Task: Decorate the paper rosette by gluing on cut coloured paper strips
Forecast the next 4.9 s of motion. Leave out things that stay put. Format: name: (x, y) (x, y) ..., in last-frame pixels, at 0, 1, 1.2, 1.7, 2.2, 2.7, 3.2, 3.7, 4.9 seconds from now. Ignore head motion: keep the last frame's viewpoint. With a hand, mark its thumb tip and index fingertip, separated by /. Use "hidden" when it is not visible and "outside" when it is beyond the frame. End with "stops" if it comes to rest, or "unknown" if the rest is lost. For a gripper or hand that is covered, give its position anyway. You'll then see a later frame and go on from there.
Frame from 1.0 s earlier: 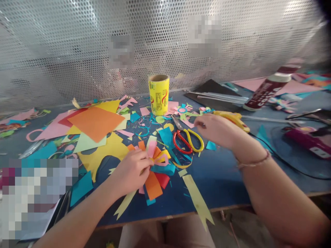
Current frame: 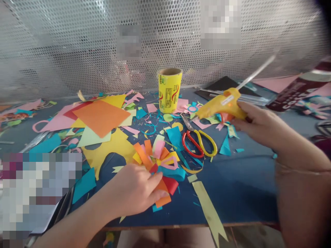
multicoloured paper rosette: (157, 166) (158, 169) (158, 168) (158, 168) (158, 167) (160, 165) (161, 165) (161, 181) (158, 189)
yellow hot glue gun: hidden (181, 143) (180, 143) (180, 143) (183, 142) (256, 102) (269, 114) (264, 118) (275, 127)
left hand: (165, 190)/(159, 180) (167, 211)/(164, 189) (167, 211)/(164, 189) (167, 211)/(164, 190) (167, 210)/(164, 187) (171, 218)/(169, 185) (163, 206)/(166, 179) (164, 168)/(171, 151) (151, 168)/(155, 172)

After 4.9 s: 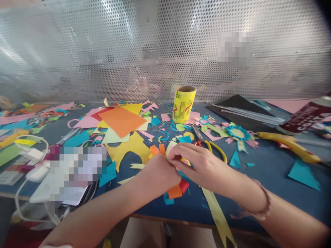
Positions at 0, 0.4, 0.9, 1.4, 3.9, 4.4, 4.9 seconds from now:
multicoloured paper rosette: (174, 185) (173, 186) (173, 187) (172, 187) (167, 192) (169, 195) (171, 187)
left hand: (167, 168)/(169, 173) (167, 168)/(167, 176) (175, 163)/(183, 165) (178, 163)/(190, 157) unknown
right hand: (175, 158)/(169, 163) (172, 161)/(168, 170) (176, 164)/(158, 155) (173, 172)/(161, 148) (166, 186)/(151, 173) (165, 185)/(152, 171) (171, 176)/(160, 160)

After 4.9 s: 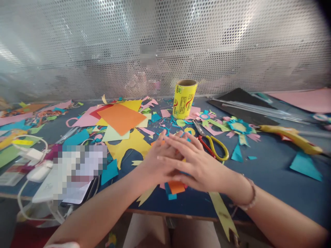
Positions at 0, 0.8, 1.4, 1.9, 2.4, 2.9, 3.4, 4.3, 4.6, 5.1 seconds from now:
multicoloured paper rosette: (174, 183) (170, 162) (174, 167) (168, 153) (173, 129) (170, 123) (170, 125) (162, 118) stops
left hand: (184, 162)/(192, 147) (163, 146)/(166, 141) (175, 151)/(173, 144) (167, 133)/(168, 137) (166, 136)/(164, 129) (164, 131)/(160, 125) unknown
right hand: (173, 172)/(161, 156) (195, 156)/(179, 148) (188, 157)/(178, 153) (192, 143)/(191, 145) (191, 109)/(188, 113) (181, 129)/(181, 120) (182, 132)/(186, 118) (181, 134)/(181, 123) (185, 134)/(184, 121) (184, 137)/(181, 123)

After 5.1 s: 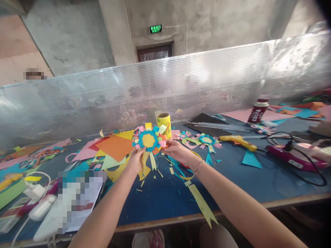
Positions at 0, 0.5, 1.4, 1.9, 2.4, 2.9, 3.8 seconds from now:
multicoloured paper rosette: (148, 140) (151, 138) (145, 133) (146, 135) (148, 134) (152, 136) (150, 141)
yellow hot glue gun: (238, 141) (238, 141) (238, 141) (231, 128) (221, 111) (190, 136) (191, 145)
left hand: (147, 147)/(144, 146) (145, 148)/(146, 143) (142, 148)/(142, 143) (143, 146)/(142, 145) (145, 149)/(146, 143) (150, 150)/(150, 147) (155, 154)/(151, 154)
right hand: (164, 151)/(162, 142) (161, 146)/(160, 141) (200, 140)/(196, 138) unknown

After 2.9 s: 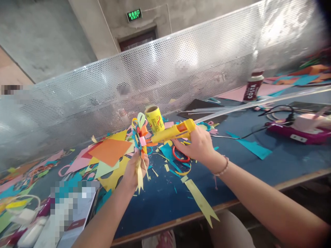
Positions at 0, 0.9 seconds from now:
multicoloured paper rosette: (140, 135) (137, 141)
yellow hot glue gun: (175, 131) (177, 141)
left hand: (140, 151)/(139, 148) (144, 155)/(140, 155)
right hand: (173, 138)/(178, 126) (178, 145)/(183, 142)

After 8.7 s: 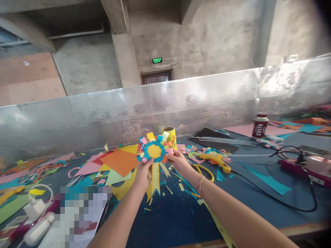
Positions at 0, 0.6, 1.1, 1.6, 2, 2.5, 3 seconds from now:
right hand: (164, 154)/(164, 152) (165, 157)/(166, 152) (166, 157)/(168, 151) (167, 155)/(168, 151) (168, 153)/(169, 152) (169, 152)/(170, 150) (171, 151)/(172, 151)

